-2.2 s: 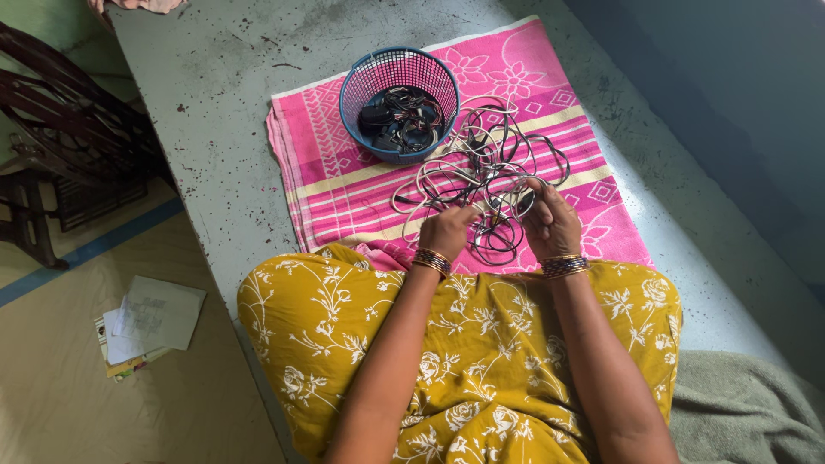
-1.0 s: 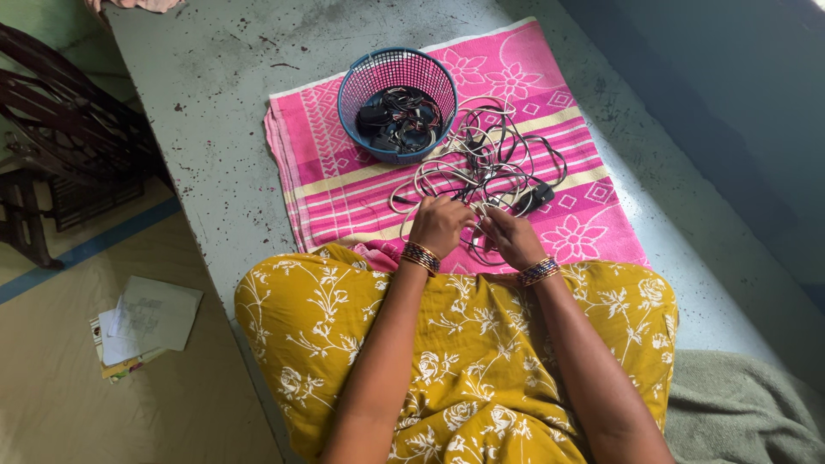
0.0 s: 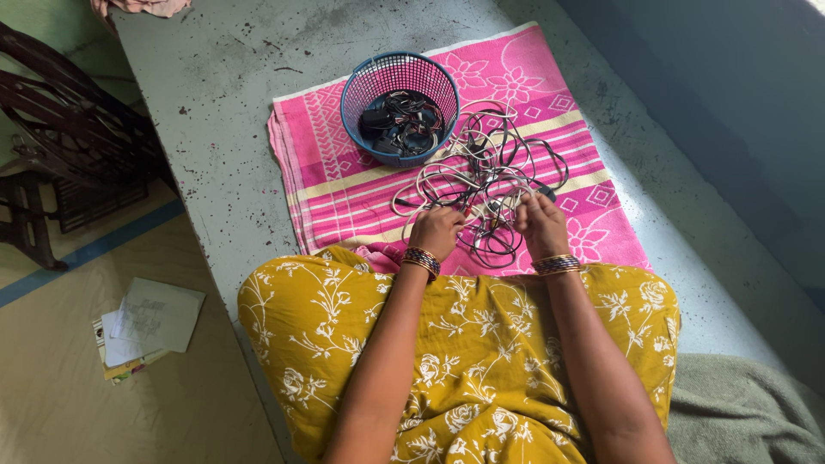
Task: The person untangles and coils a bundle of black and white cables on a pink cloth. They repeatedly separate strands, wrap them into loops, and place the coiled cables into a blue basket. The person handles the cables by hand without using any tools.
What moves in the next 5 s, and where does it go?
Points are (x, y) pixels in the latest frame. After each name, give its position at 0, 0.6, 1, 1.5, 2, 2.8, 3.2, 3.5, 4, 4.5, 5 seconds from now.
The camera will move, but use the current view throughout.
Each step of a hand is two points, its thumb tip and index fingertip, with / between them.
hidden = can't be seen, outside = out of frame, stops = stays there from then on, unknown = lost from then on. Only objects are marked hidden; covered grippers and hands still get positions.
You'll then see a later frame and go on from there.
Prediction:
white cable: (490, 206) (475, 213) (462, 224) (455, 224) (450, 214) (481, 225) (462, 216) (457, 217) (478, 223) (468, 215) (483, 221)
left hand: (461, 226)/(462, 224) (454, 198)/(471, 216) (454, 209)/(464, 227) (446, 201)/(454, 223) (423, 188)/(436, 203) (467, 197)/(468, 218) (440, 191)/(446, 211) (439, 192)/(445, 214) (464, 200)/(470, 217) (446, 191)/(451, 212) (468, 200)/(468, 223)
right hand: (532, 195)/(523, 199) (495, 224)/(487, 222) (478, 245)/(460, 240) (457, 258)/(443, 247) (461, 242)/(445, 233) (489, 219)/(492, 201) (503, 211)/(500, 206) (478, 225)/(475, 215) (484, 227)/(486, 206) (484, 213)/(486, 225) (540, 194)/(539, 194)

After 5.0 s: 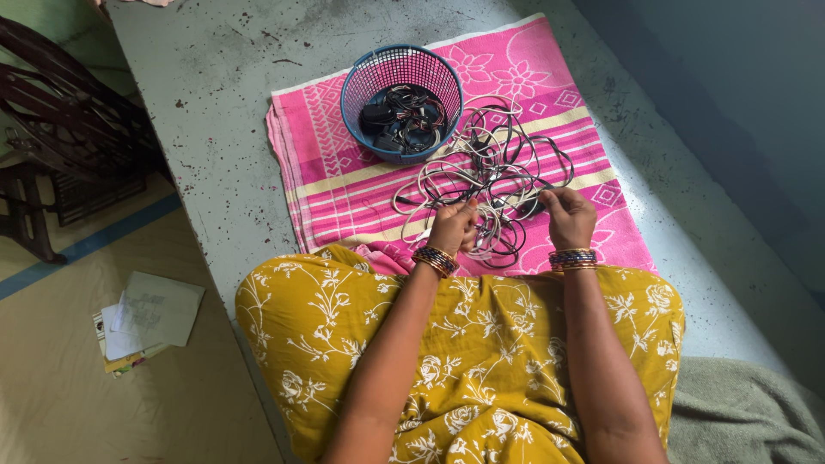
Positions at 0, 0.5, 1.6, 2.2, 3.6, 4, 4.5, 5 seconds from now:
white cable: (487, 219) (457, 210) (476, 216) (468, 212) (445, 208) (453, 204) (478, 212) (474, 214)
left hand: (472, 198)/(472, 221) (432, 187)/(441, 208) (456, 193)/(464, 213) (441, 191)/(451, 209) (407, 205)/(426, 216) (426, 210)/(439, 219) (456, 196)/(466, 201) (476, 212)/(476, 206)
right hand: (546, 191)/(545, 192) (513, 202)/(508, 218) (486, 221)/(496, 218) (483, 222)/(484, 215) (472, 229)/(463, 233) (480, 225)/(472, 224) (506, 210)/(500, 214) (501, 220)/(498, 219)

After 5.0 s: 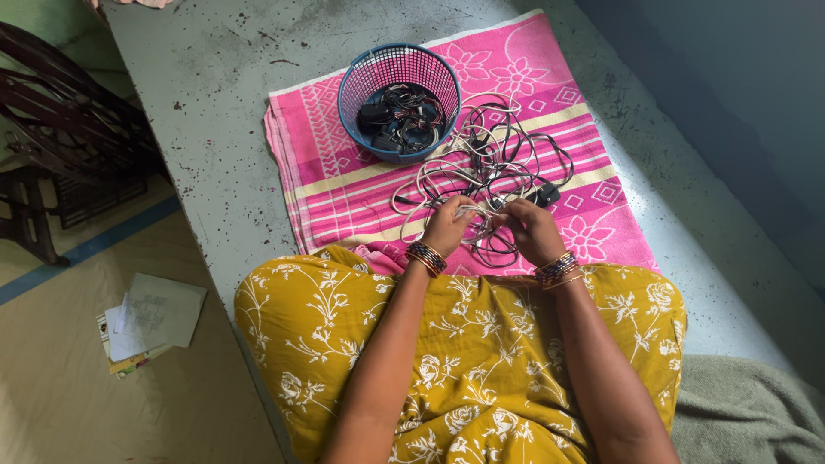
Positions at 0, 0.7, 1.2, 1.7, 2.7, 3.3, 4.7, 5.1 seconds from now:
right hand: (501, 218)/(498, 217) (495, 218)/(504, 214) (502, 221)/(515, 224) (503, 226)/(523, 227) (496, 229)/(516, 229) (497, 222)/(520, 224) (487, 224)/(488, 212) (489, 224)/(486, 220)

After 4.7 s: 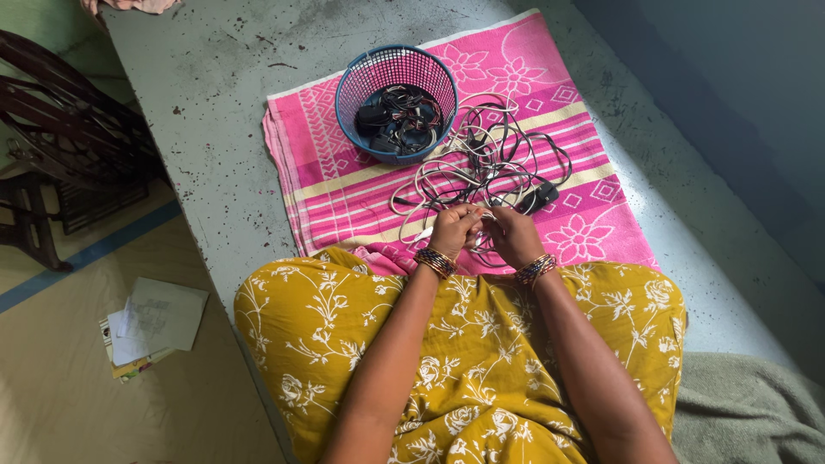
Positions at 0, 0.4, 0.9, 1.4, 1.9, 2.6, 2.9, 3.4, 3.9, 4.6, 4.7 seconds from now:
left hand: (479, 211)/(485, 215) (471, 208)/(476, 213) (458, 202)/(464, 204) (468, 215)/(474, 211) (483, 213)/(483, 231) (465, 205)/(469, 221) (474, 206)/(476, 226) (470, 205)/(475, 219) (472, 214)/(477, 221) (468, 220)/(474, 203) (469, 220)/(473, 203)
right hand: (486, 224)/(486, 212) (487, 225)/(484, 220) (496, 221)/(498, 220) (516, 198)/(509, 208) (495, 211)/(492, 216) (481, 228)/(487, 221) (488, 222)/(489, 207) (494, 219)/(487, 217) (494, 226)/(499, 217) (507, 211)/(507, 205) (510, 209)/(508, 204)

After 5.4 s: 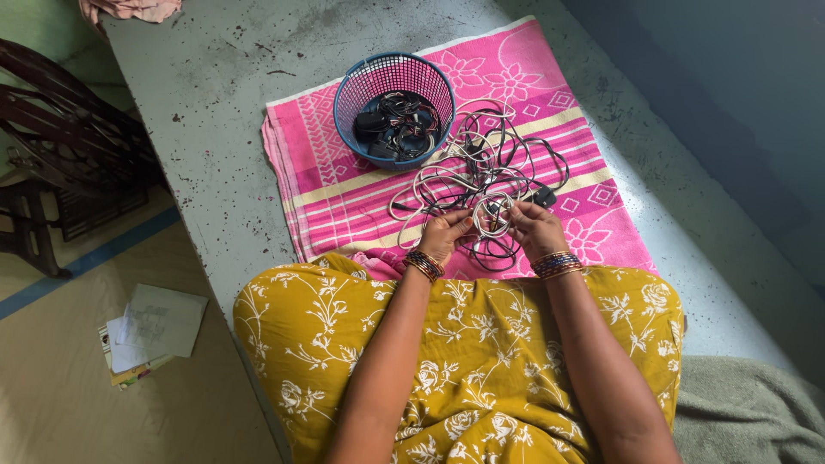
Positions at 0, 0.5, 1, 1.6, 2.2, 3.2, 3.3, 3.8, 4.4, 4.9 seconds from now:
white cable: (491, 215) (483, 217) (486, 211) (481, 213) (464, 218) (478, 217) stops
left hand: (469, 220)/(478, 212) (471, 222)/(473, 213) (463, 213)/(464, 212) (464, 217)/(465, 215) (457, 221)/(453, 225) (460, 219)/(458, 208) (459, 219)/(454, 208) (467, 219)/(470, 215) (467, 221)/(474, 214) (464, 218)/(463, 208)
right hand: (516, 209)/(510, 206) (499, 218)/(495, 216) (507, 208)/(505, 206) (500, 209)/(499, 207) (474, 225)/(481, 219) (496, 214)/(497, 212) (496, 213)/(496, 211) (503, 208)/(503, 204) (497, 210)/(494, 211) (493, 213)/(490, 215)

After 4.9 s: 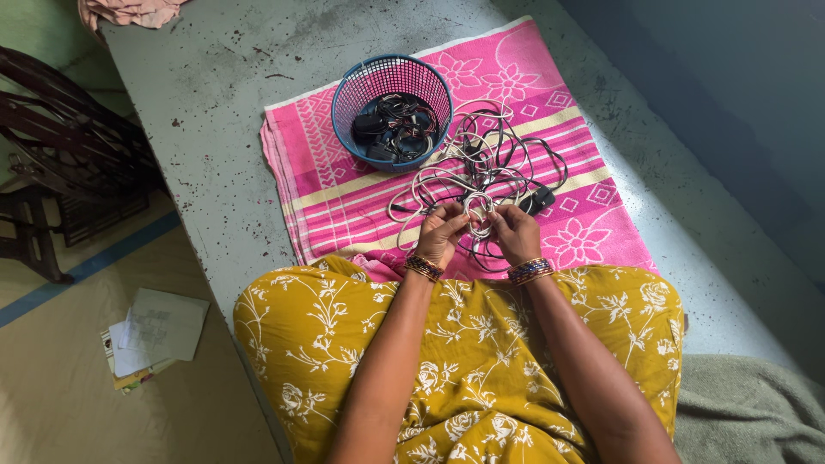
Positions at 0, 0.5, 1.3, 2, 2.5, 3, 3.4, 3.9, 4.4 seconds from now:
left hand: (463, 218)/(462, 209) (463, 217)/(463, 207) (480, 222)/(476, 205) (469, 213)/(471, 209) stops
right hand: (492, 213)/(489, 215) (498, 212)/(497, 210) (488, 223)/(490, 217) (487, 225)/(488, 214) (490, 225)/(486, 216) (486, 226)/(483, 217) (487, 224)/(483, 214) (485, 227)/(485, 220) (478, 227)/(482, 221)

